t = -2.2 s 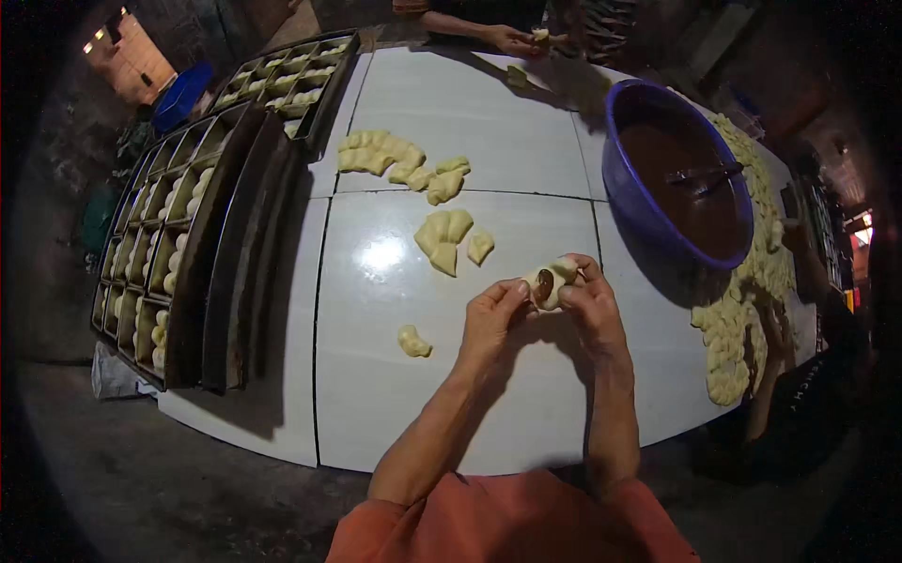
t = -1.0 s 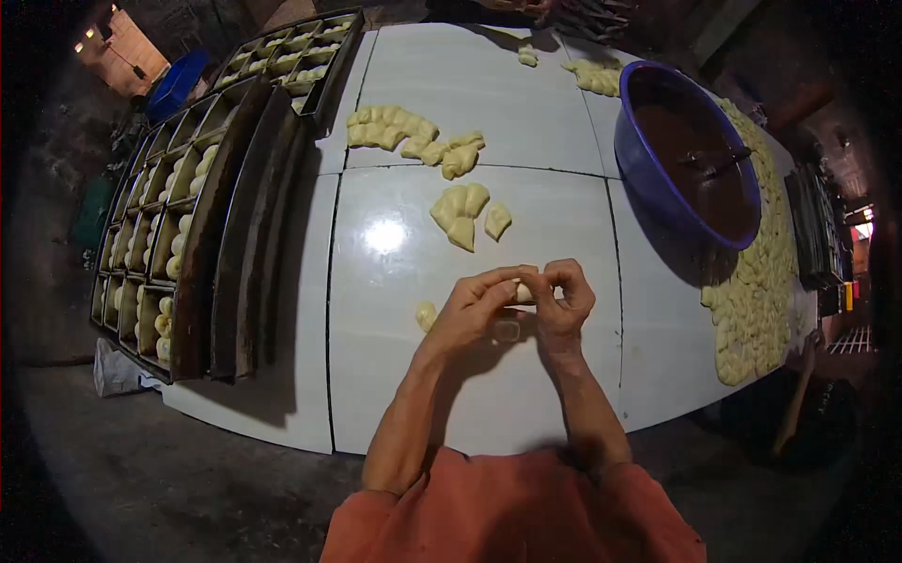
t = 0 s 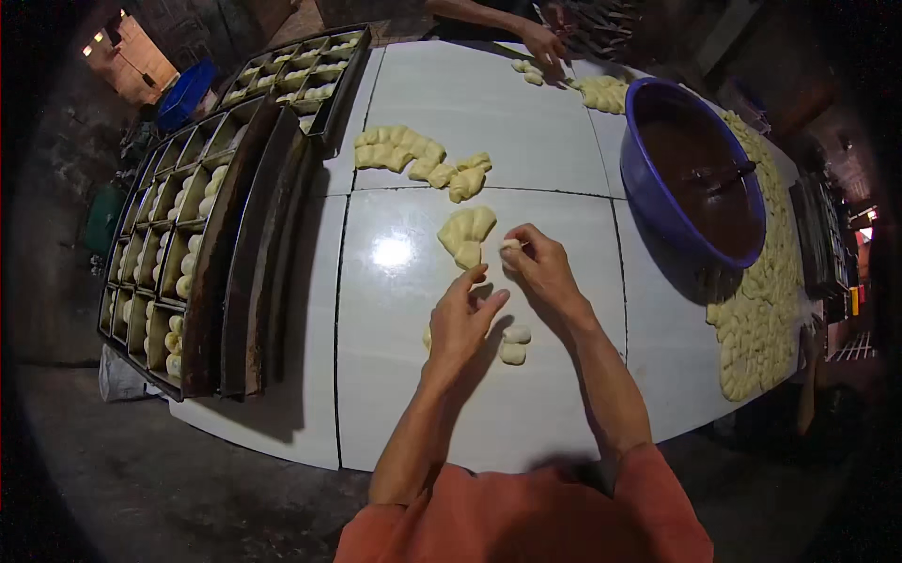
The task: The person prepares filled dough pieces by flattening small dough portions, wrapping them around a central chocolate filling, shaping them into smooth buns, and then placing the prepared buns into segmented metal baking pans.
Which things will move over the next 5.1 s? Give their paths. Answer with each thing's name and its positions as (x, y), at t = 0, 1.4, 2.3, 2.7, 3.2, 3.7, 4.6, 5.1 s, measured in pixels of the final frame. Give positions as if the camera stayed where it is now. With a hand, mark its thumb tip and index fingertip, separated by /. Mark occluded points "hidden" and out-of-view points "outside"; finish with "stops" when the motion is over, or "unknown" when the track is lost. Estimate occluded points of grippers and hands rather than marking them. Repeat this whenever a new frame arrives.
pale dough piece: (517, 335) (517, 335) (517, 335) (517, 335) (517, 335) (517, 335) (435, 341) (111, 212)
small shaped dough bun: (513, 353) (513, 353) (513, 353) (513, 353) (513, 353) (513, 353) (428, 356) hidden
pale dough piece: (510, 249) hidden (520, 276) (515, 293) (528, 301) (529, 306) (442, 326) (117, 203)
left hand: (506, 293)/(491, 273) (555, 308)/(553, 295) (511, 278)/(516, 269) (514, 267)/(515, 266) (527, 297)/(530, 286) (512, 298)/(502, 287) (457, 336)/(430, 302) (123, 208)/(118, 200)
right hand: (511, 255)/(509, 245) (675, 212)/(673, 215) (521, 296)/(528, 271) (518, 305)/(517, 284) (537, 285)/(544, 278) (534, 313)/(531, 293) (462, 334)/(447, 305) (414, 292)/(414, 274)

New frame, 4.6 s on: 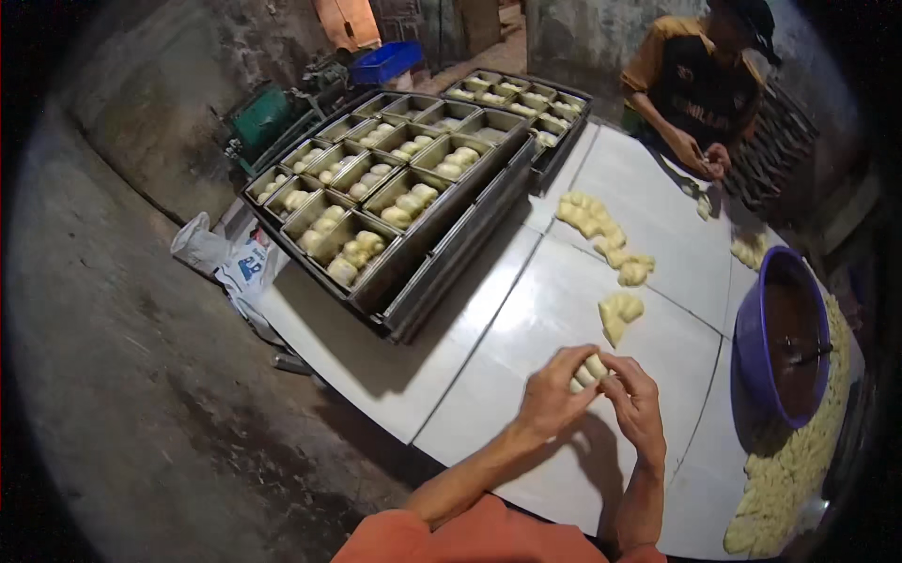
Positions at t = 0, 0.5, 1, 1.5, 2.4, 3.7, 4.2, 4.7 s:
pale dough piece: (585, 374) (338, 110) hidden hidden hidden hidden hidden hidden
pale dough piece: (596, 366) (348, 108) hidden hidden hidden hidden hidden hidden
pale dough piece: (631, 307) (631, 307) (631, 307) (636, 309) (686, 433) (786, 366) (694, 401) (652, 400)
left hand: (599, 379)/(592, 345) (353, 115)/(345, 105) (347, 132)/(352, 121) (306, 155)/(313, 112) (676, 420)/(671, 419) (677, 410)/(672, 402) (672, 392)/(672, 393) (652, 386)/(650, 381)
right hand: (602, 380)/(601, 353) (578, 334)/(581, 321) (604, 367)/(604, 366) (631, 314)/(644, 312) (678, 432)/(682, 416) (783, 356)/(779, 359) (689, 411)/(697, 390) (649, 396)/(644, 394)

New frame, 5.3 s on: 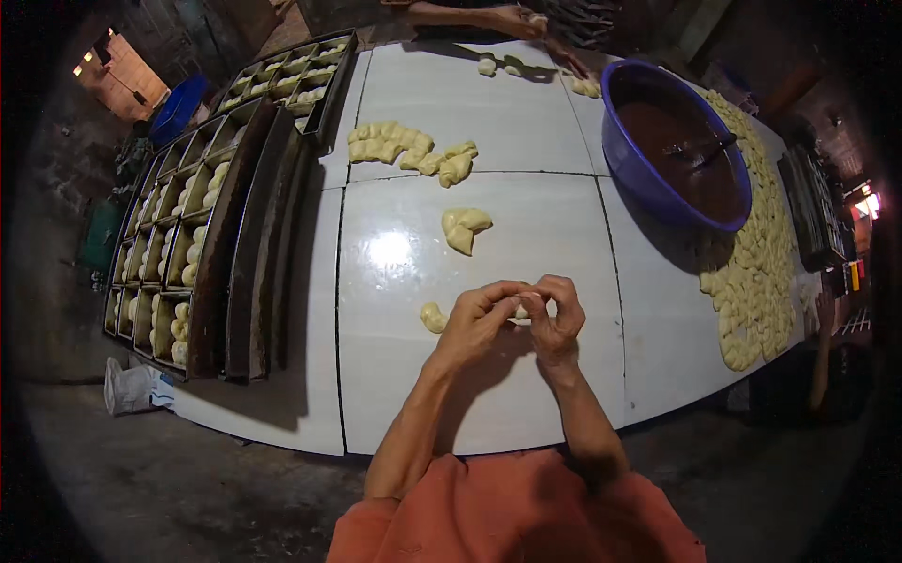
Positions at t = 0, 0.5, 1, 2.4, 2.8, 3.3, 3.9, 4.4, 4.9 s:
pale dough piece: (523, 308) (507, 326) (520, 334) stops
pale dough piece: (476, 220) (476, 220) (482, 221) (584, 287) (680, 181) (673, 175) (544, 263) (528, 279) (532, 286)
pale dough piece: (454, 221) (454, 221) (464, 227) (466, 282) (466, 282) (466, 282) (466, 282) hidden hidden
left hand: (519, 297)/(532, 290) (513, 317)/(507, 308) (474, 235)/(457, 215) (612, 310)/(582, 240) (578, 286)/(564, 249) (570, 278)/(564, 264) (516, 259)/(522, 261) (525, 258)/(524, 256) (522, 285)/(529, 275)
right hand: (524, 294)/(537, 284) (520, 335)/(521, 325) (497, 240)/(496, 215) (595, 281)/(588, 271) (682, 172)/(678, 167) (667, 164)/(665, 166) (549, 276)/(552, 241) (531, 271)/(529, 268) (526, 292)/(537, 274)

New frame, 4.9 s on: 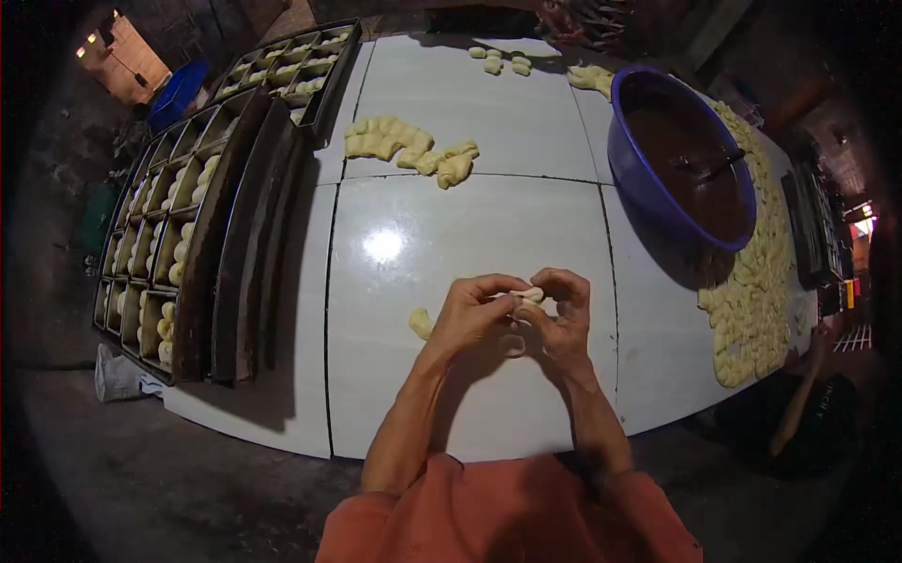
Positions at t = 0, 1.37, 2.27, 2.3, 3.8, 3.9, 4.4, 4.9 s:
pale dough piece: (528, 297) (504, 323) stops
pale dough piece: hidden (479, 287) (568, 298) (568, 296) (670, 190) (680, 194) (545, 261) (526, 280)
left hand: (518, 297)/(526, 286) (463, 310)/(447, 286) (527, 328)/(534, 309) (530, 324)/(536, 301) (569, 285)/(561, 274) (587, 281)/(581, 270) (521, 259)/(525, 256) (519, 256)/(520, 253)
right hand: (522, 304)/(535, 287) (479, 289)/(477, 286) (570, 291)/(564, 279) (571, 290)/(565, 276) (670, 182)/(668, 191) (678, 175)/(675, 183) (550, 272)/(558, 237) (524, 269)/(521, 267)

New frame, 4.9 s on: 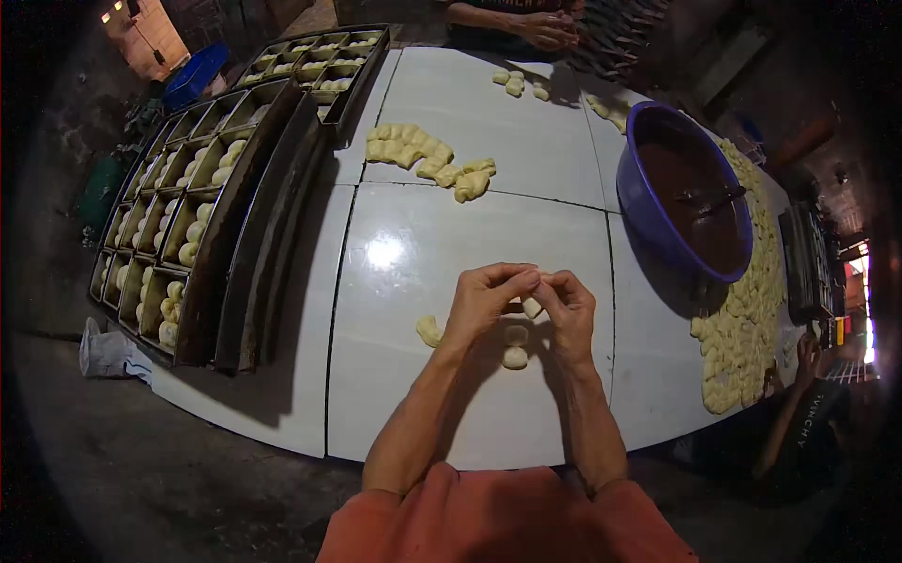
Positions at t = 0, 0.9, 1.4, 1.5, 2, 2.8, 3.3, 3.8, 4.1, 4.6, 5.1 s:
pale dough piece: (516, 358) (516, 358) (516, 358) (497, 355) (350, 331) hidden hidden hidden hidden hidden hidden
pale dough piece: (516, 335) (516, 335) (516, 335) (496, 333) (360, 311) hidden hidden hidden hidden hidden hidden
pale dough piece: (533, 297) (525, 317) (517, 327) (527, 339) (405, 275) (192, 132) (174, 132) hidden hidden hidden hidden
pale dough piece: (465, 316) (465, 316) (465, 316) (465, 316) (465, 316) (465, 316) (473, 324) (482, 332) (529, 353) (618, 341) (673, 226)
left hand: (531, 274)/(530, 271) (523, 298)/(524, 295) (532, 370)/(500, 321) (533, 351)/(509, 315) (381, 308)/(362, 267) (185, 132)/(182, 130) (135, 145)/(134, 122) (356, 441)/(352, 376) (522, 366)/(515, 344) (633, 358)/(610, 293) (567, 335)/(560, 320)
right hand: (535, 286)/(532, 284) (528, 313)/(532, 299) (529, 320)/(525, 318) (530, 321)/(524, 320) (466, 285)/(456, 262) (526, 359)/(529, 357) (465, 325)/(484, 304) (483, 330)/(489, 314) (530, 350)/(531, 338) (628, 329)/(621, 316) (672, 232)/(669, 227)

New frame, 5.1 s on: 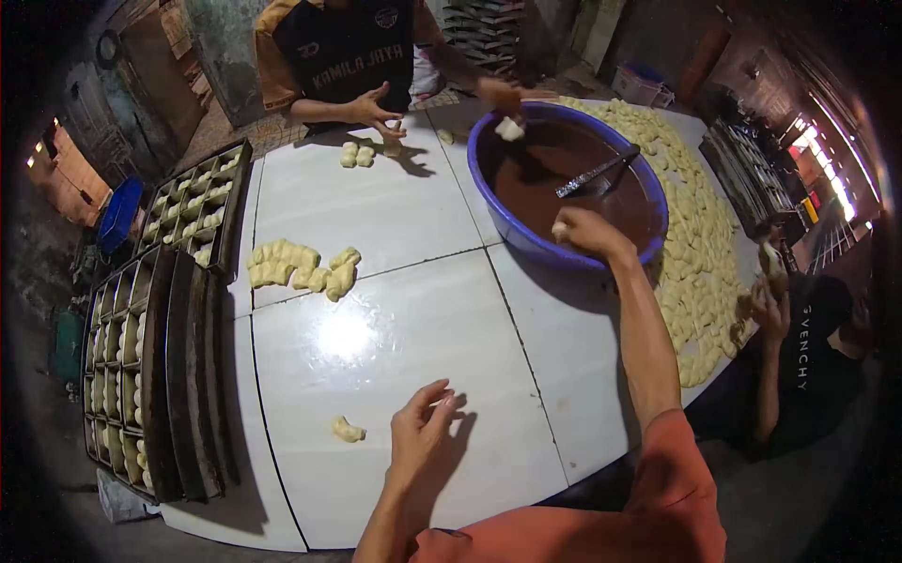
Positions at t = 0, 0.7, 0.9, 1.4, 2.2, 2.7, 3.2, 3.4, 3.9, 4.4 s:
pale dough piece: (561, 228) (508, 330) (462, 369) (419, 407) (414, 430) (421, 443) (427, 445) stops
curved dough piece: (347, 429) (347, 429) (347, 429) (347, 429) (347, 429) (343, 427) (394, 428) (408, 424) (461, 388) (455, 378)
left hand: (461, 398)/(457, 382) (488, 339)/(504, 331) (439, 368)/(447, 359) (411, 390)/(415, 379) (421, 427)/(424, 415) (355, 428)/(338, 420) (392, 436)/(395, 426) (400, 426)/(401, 413) (495, 383)/(457, 339) (458, 365)/(453, 348)
right hand: (563, 234)/(561, 229) (515, 298)/(508, 290) (473, 367)/(473, 340) (421, 405)/(418, 395) (417, 414)/(429, 409) (431, 436)/(435, 424) (397, 427)/(393, 417) (413, 414)/(412, 406) (483, 358)/(471, 358) (551, 224)/(552, 225)

